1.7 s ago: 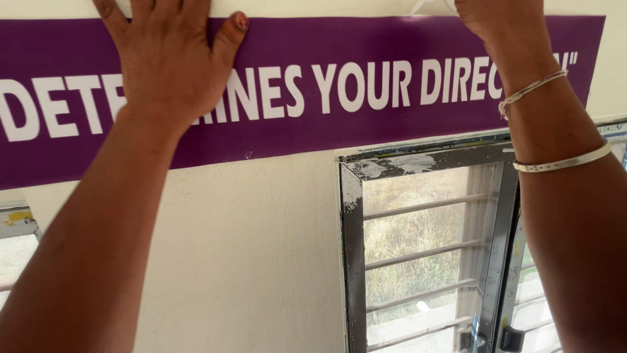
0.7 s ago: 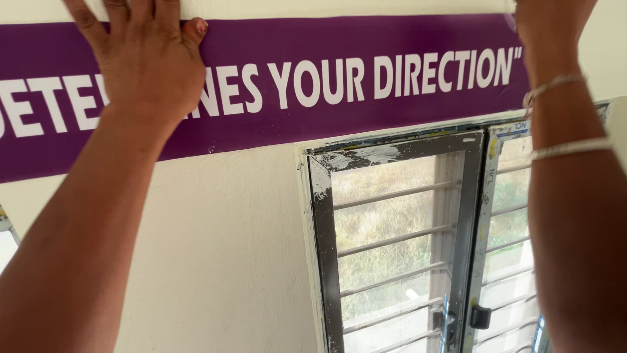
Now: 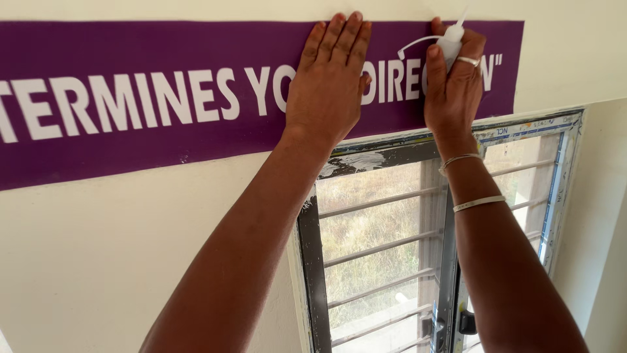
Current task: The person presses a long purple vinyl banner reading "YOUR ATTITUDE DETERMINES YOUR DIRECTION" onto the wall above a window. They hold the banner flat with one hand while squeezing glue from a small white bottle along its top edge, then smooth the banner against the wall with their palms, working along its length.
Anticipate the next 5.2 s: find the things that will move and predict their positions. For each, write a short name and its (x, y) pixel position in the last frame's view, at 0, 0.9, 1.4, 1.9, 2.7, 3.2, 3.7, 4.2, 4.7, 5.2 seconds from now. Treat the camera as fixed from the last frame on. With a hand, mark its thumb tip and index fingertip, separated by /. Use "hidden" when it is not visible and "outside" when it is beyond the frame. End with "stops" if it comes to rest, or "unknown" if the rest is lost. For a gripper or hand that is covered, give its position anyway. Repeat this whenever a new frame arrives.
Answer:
small white glue bottle: (448, 49) (457, 44) (459, 38) (457, 39) (457, 39) (459, 37) (460, 37) (461, 33) (434, 43) (437, 35)
left hand: (368, 74)/(365, 25) (410, 67)/(387, 17) (410, 68)/(380, 17) (414, 69)/(398, 18) (414, 74)/(384, 19) (413, 72)/(384, 19) (411, 72)/(385, 20) (414, 78)/(396, 22) (412, 78)/(399, 21) (336, 75)/(331, 23)
right hand: (437, 47)/(448, 46) (445, 44)/(452, 37) (448, 40)/(458, 35) (443, 37)/(454, 24) (445, 42)/(453, 36) (446, 38)/(455, 37) (450, 38)/(453, 35) (450, 30)/(457, 30) (425, 39)/(432, 44) (425, 36)/(432, 29)

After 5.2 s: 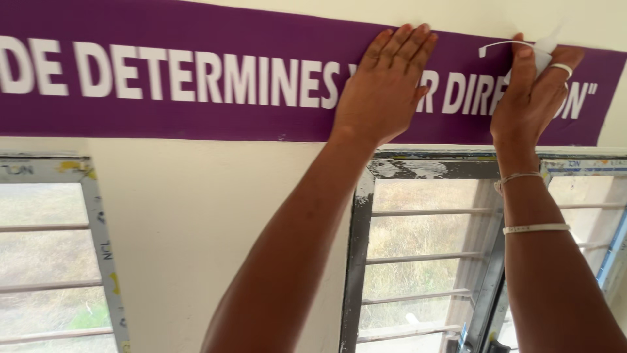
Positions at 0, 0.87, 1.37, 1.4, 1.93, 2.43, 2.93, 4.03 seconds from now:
small white glue bottle: (540, 59) (346, 19) outside outside outside outside outside outside
left hand: (429, 84)/(435, 35) (320, 81)/(323, 27) outside outside outside outside outside outside

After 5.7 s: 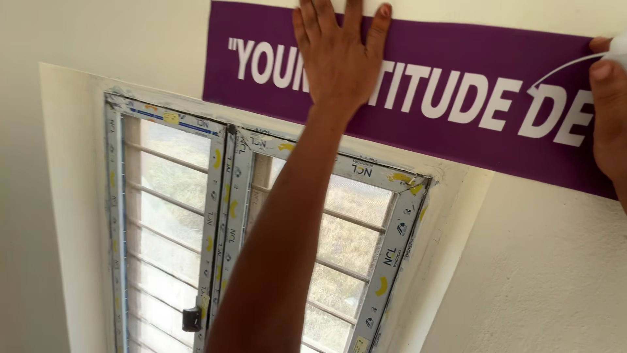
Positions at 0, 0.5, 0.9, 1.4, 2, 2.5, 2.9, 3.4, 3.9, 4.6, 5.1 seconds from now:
small white glue bottle: (617, 57) (616, 67) (614, 78) (621, 81) outside outside outside outside outside outside outside
left hand: (388, 16)/outside (351, 12)/outside (341, 6)/outside outside (555, 22)/outside (553, 22)/outside (553, 18)/outside (560, 16)/outside (557, 18)/outside (576, 26)/outside (464, 16)/outside

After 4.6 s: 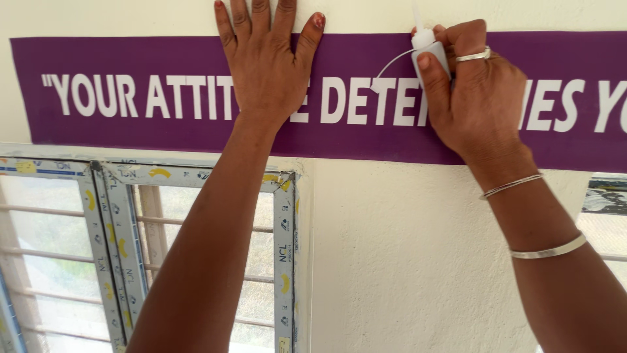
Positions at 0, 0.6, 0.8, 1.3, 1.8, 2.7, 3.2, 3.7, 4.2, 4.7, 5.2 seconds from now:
small white glue bottle: (430, 58) (430, 59) (429, 61) (453, 49) (484, 56) (522, 74) (510, 70) (626, 81) hidden hidden hidden
left hand: (319, 25)/outside (247, 25)/outside (203, 18)/outside (207, 19)/outside (443, 100)/(416, 44) (472, 144)/(448, 84) (452, 200)/(434, 142) (450, 208)/(432, 146) (462, 204)/(428, 146) (472, 198)/(432, 147) (500, 201)/(460, 149)
right hand: (424, 50)/(447, 49) (424, 68)/(429, 49) (416, 61)/(420, 49) (455, 39)/(471, 36) (491, 53)/(506, 42) (521, 72)/(551, 53) (510, 70)/(539, 50) (612, 74)/outside outside outside outside

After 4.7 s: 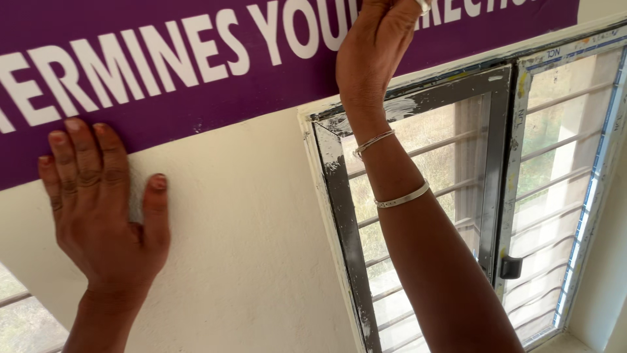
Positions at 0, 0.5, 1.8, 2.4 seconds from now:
small white glue bottle: hidden hidden outside (272, 14)
left hand: (158, 174)/(102, 128) (195, 165)/(135, 120) (333, 132)/(330, 74) (112, 149)/(52, 95)
right hand: outside/(373, 1) outside outside (282, 29)/(291, 17)

